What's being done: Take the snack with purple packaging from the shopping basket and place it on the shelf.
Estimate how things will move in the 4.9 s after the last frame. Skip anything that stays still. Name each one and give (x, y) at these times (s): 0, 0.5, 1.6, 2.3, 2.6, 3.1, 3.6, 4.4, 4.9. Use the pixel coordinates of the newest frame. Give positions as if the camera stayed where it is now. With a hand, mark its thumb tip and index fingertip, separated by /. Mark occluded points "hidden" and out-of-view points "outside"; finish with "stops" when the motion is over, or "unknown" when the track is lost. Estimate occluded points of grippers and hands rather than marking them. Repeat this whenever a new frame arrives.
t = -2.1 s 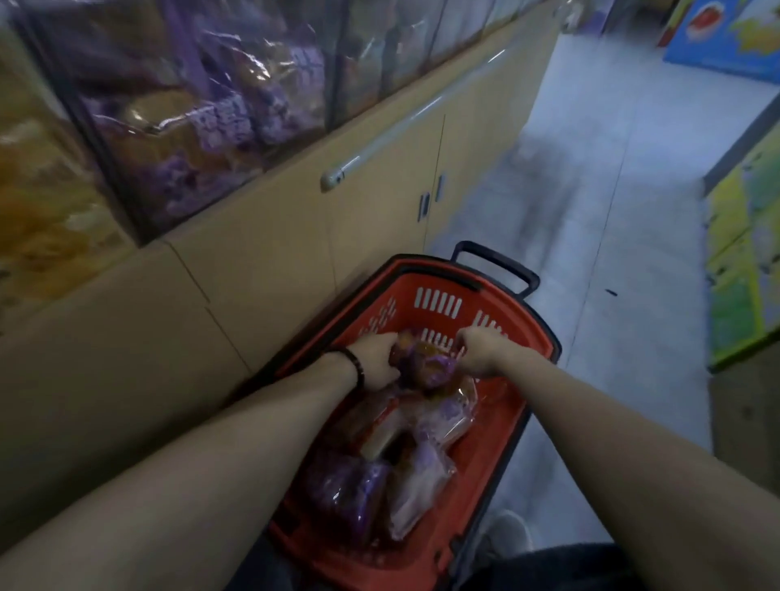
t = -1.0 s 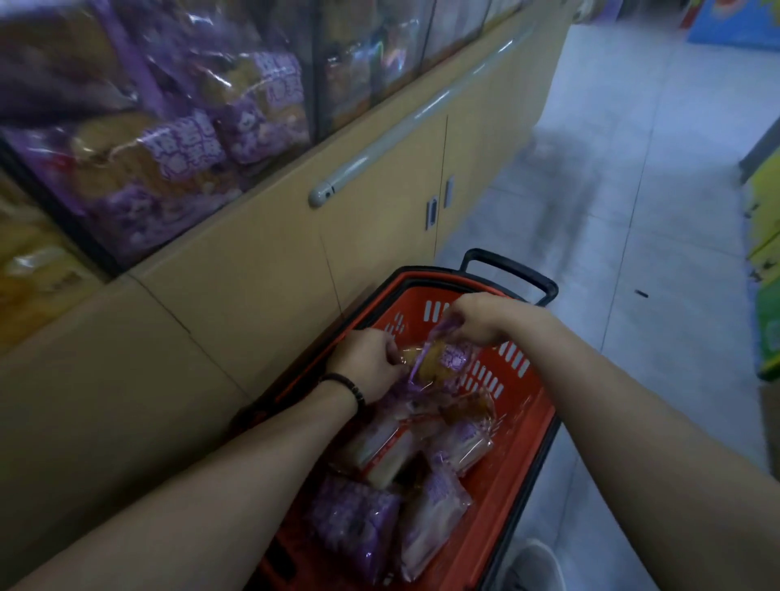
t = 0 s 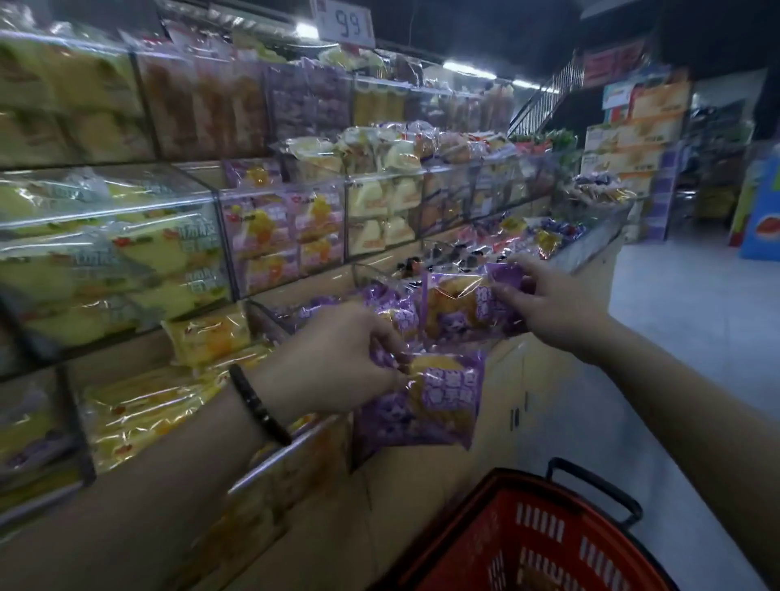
purple-wrapped bun: (469, 302) (411, 285) (399, 314) stops
purple-wrapped bun: (427, 400) (375, 320) (353, 326) (374, 350) (385, 344) (366, 353) stops
left hand: (412, 377)/(409, 362) (345, 315)/(341, 305) (313, 322)/(349, 293) (352, 358)/(368, 334) (375, 346)/(369, 321) (466, 471)/(458, 454) (490, 571)/(488, 566) outside outside
right hand: (493, 282)/(490, 280) (427, 276)/(431, 281) (361, 315)/(358, 296) (381, 342)/(384, 347) (396, 326)/(396, 326) (478, 418)/(476, 419) (551, 541)/(554, 551) outside (525, 558)/(526, 554)

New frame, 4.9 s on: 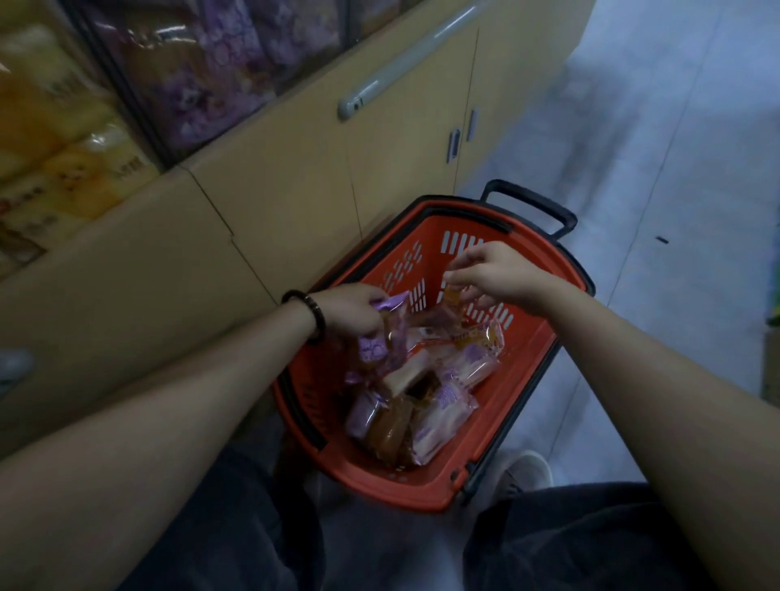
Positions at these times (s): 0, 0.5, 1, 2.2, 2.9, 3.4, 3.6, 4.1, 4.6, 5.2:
purple-wrapped bun: (383, 338) (390, 237) outside outside outside outside outside outside outside outside
left hand: (375, 331)/(388, 323) (370, 241)/(376, 215) outside outside outside outside outside outside unknown
right hand: (444, 275)/(446, 272) (425, 270)/(417, 245) (421, 63)/outside outside outside outside outside outside outside outside

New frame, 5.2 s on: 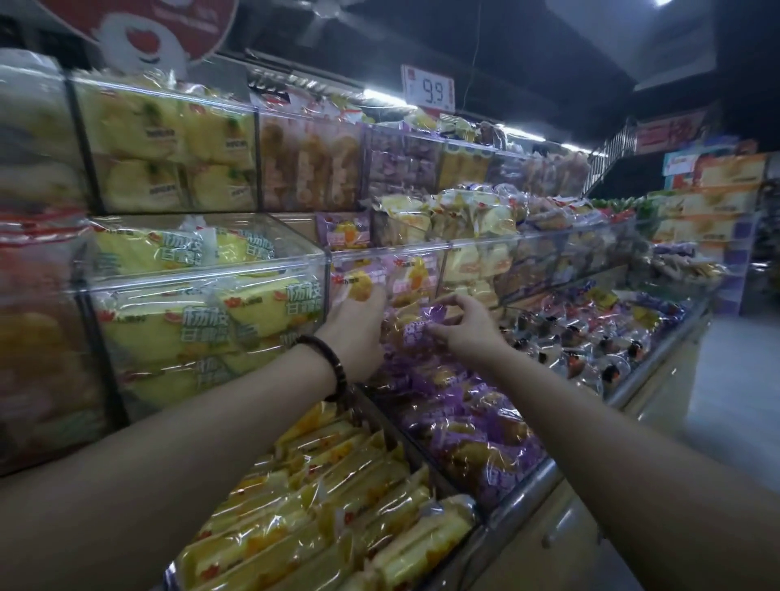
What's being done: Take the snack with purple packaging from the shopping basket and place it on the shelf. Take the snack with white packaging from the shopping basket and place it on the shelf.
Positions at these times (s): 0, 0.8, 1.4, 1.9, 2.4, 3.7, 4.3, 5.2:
purple-wrapped bun: (412, 331) (397, 342) (381, 359) stops
left hand: (376, 341)/(388, 293) (383, 370)/(386, 347) (591, 536)/(576, 503) outside outside outside outside outside
right hand: (426, 329)/(432, 312) (426, 353)/(427, 332) (579, 539)/(567, 493) outside outside outside outside outside

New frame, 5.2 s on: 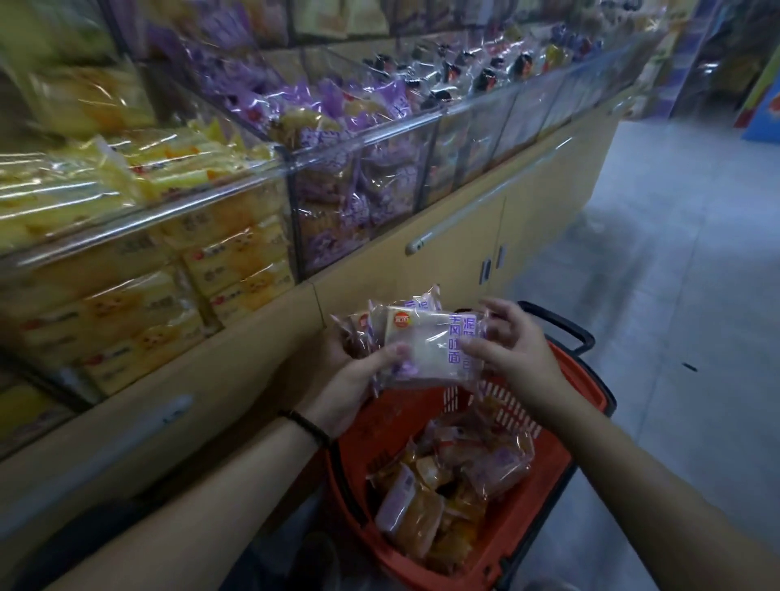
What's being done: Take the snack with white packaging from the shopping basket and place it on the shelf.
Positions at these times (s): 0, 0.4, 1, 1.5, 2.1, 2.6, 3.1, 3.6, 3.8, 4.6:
white sandwich snack packet: (433, 346) (448, 320) (176, 274) outside outside outside outside outside outside outside
white sandwich snack packet: (384, 327) (311, 334) hidden hidden hidden hidden hidden hidden hidden hidden
left hand: (411, 353)/(418, 348) (314, 338)/(319, 321) outside unknown
right hand: (455, 342)/(471, 307) (476, 300)/(468, 287) (192, 208)/(187, 208) unknown

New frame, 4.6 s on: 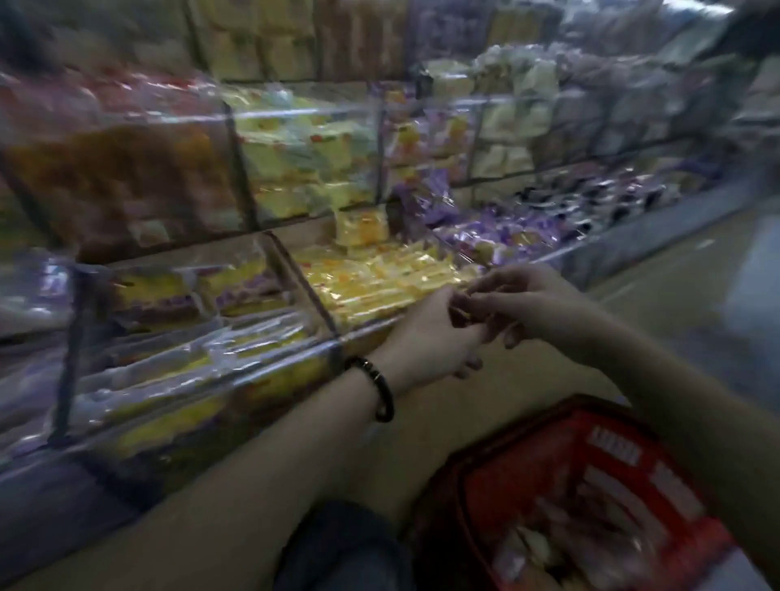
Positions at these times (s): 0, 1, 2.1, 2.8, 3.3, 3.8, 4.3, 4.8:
white sandwich snack packet: (615, 554) (615, 554) (592, 510) (570, 513) (560, 509) (568, 455) (509, 382) (338, 387)
white sandwich snack packet: hidden (586, 509) (586, 509) (584, 514) (591, 483) (605, 438) (572, 384) (436, 290)
left hand: (496, 323)/(478, 315) (571, 531)/(562, 526) (581, 510)/(567, 499) (577, 517)/(557, 499) (550, 510)/(550, 507) (550, 430)/(560, 441) (518, 402)/(512, 384) (352, 385)/(332, 361)
right hand: (469, 303)/(470, 303) (621, 569)/(627, 545) (600, 506)/(599, 501) (601, 503)/(601, 500) (618, 460)/(612, 459) (637, 411)/(630, 422) (596, 343)/(593, 355) (463, 227)/(461, 247)

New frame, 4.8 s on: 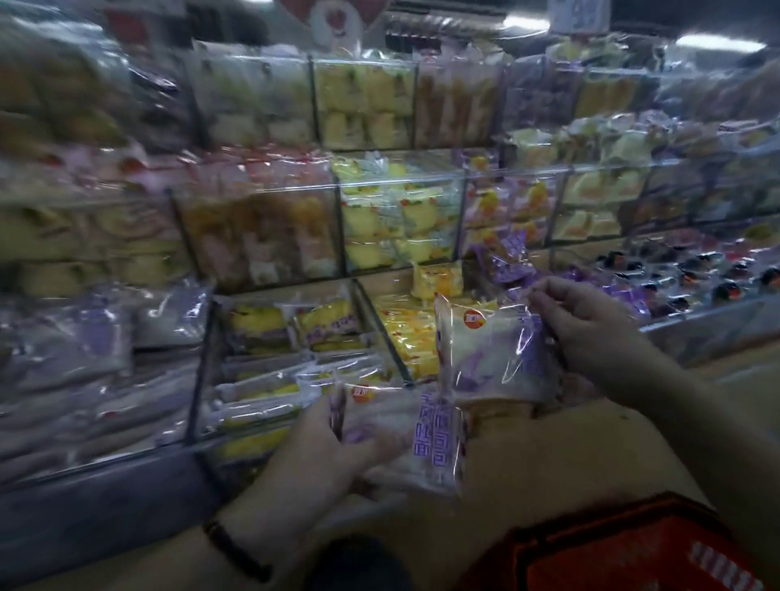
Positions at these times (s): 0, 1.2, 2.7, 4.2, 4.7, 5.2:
white sandwich snack packet: (400, 436) (3, 358) (28, 348) hidden hidden hidden
white sandwich snack packet: (497, 353) (133, 340) (125, 326) hidden hidden hidden
left hand: (409, 434)/(392, 407) (29, 369)/(22, 340) (103, 317)/(94, 285) (641, 533)/(633, 534) outside outside
right hand: (529, 294)/(526, 314) (162, 266)/(158, 289) (167, 297)/(185, 282) (648, 512)/(649, 517) outside outside

